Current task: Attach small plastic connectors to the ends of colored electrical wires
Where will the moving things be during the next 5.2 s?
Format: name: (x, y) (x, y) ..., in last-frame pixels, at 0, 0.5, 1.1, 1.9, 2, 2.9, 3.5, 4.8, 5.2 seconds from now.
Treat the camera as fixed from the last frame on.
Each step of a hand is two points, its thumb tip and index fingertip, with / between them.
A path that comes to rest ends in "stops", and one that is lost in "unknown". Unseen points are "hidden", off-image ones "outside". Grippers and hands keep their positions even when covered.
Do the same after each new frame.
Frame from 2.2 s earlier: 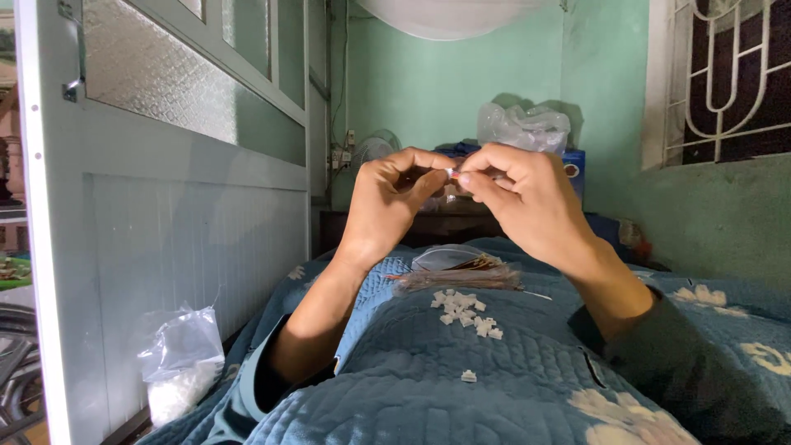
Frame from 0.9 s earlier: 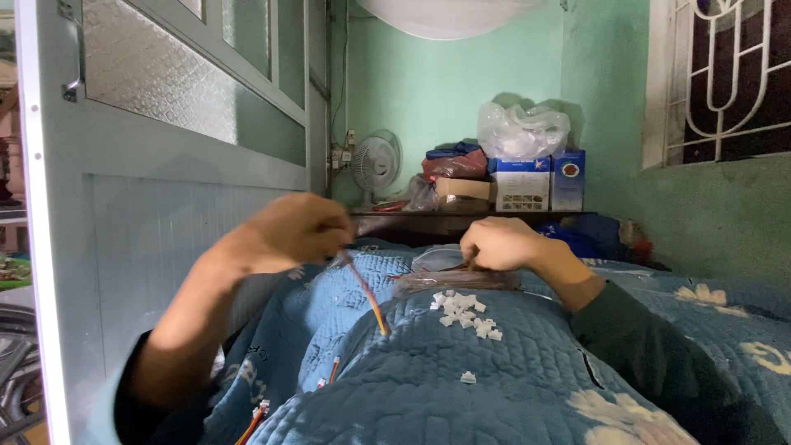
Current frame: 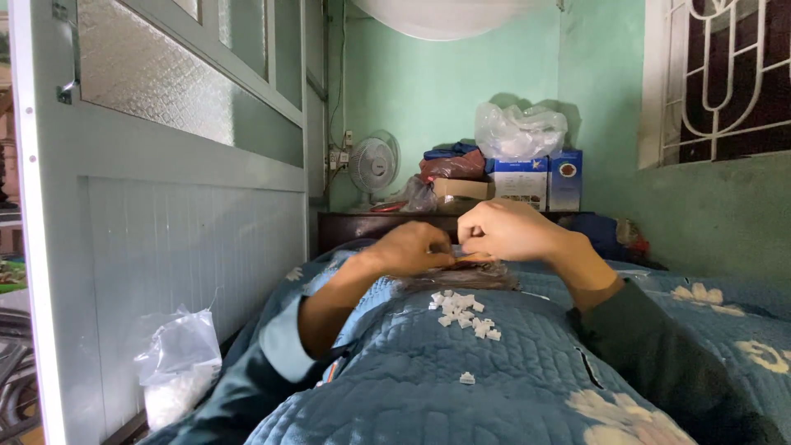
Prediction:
red, orange and yellow wire set: (473, 258) (460, 223) (480, 135) (470, 120) (475, 123) (490, 174) (482, 228) (494, 203) (494, 201)
left hand: (459, 262)/(452, 258) (460, 258)/(449, 263) (448, 243)/(434, 203) (472, 186)/(476, 188) (471, 189)/(473, 193) (469, 233)/(474, 228) (473, 178)/(470, 172) (437, 317)/(451, 309) (443, 291)/(454, 288)
right hand: (460, 244)/(473, 252) (468, 204)/(483, 215) (519, 139)/(520, 146) (452, 182)/(453, 173) (453, 184)/(453, 179) (484, 154)/(489, 154) (461, 200)/(467, 202) (464, 185)/(467, 187) (463, 184)/(464, 184)

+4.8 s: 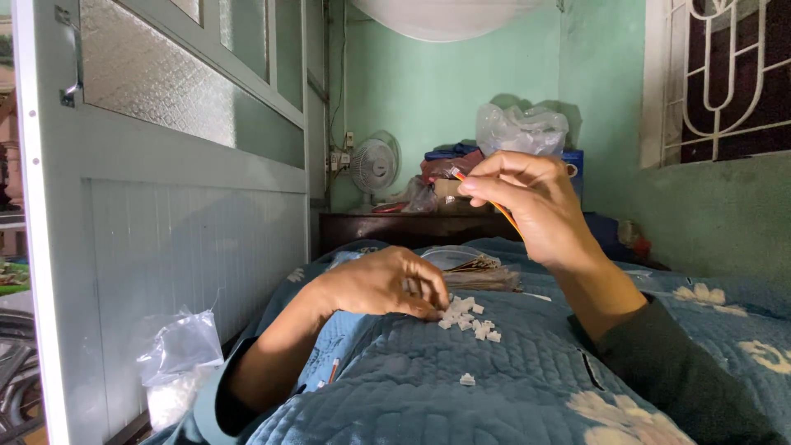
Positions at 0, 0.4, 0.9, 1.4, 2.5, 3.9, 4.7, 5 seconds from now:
red, orange and yellow wire set: (494, 203) (494, 201) (466, 177) (475, 162) (477, 162) (471, 175) stops
left hand: (437, 318)/(452, 310) (443, 292)/(454, 288) (441, 212)/(444, 198) (450, 174)/(460, 165) (444, 160)/(449, 157) (456, 173)/(459, 162) stops
right hand: (464, 185)/(467, 188) (463, 184)/(464, 185) (470, 188)/(470, 184) (468, 172)/(471, 171) (476, 172)/(476, 172) (484, 182)/(484, 190) (473, 173)/(466, 180) (478, 173)/(468, 176)

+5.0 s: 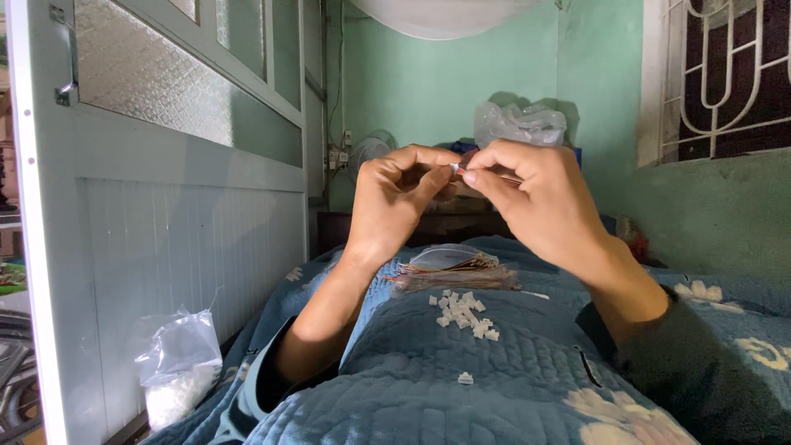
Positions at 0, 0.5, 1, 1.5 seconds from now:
left hand: (452, 170)/(461, 158) (452, 169)/(457, 159) (454, 166)/(461, 155) (452, 161)/(454, 173)

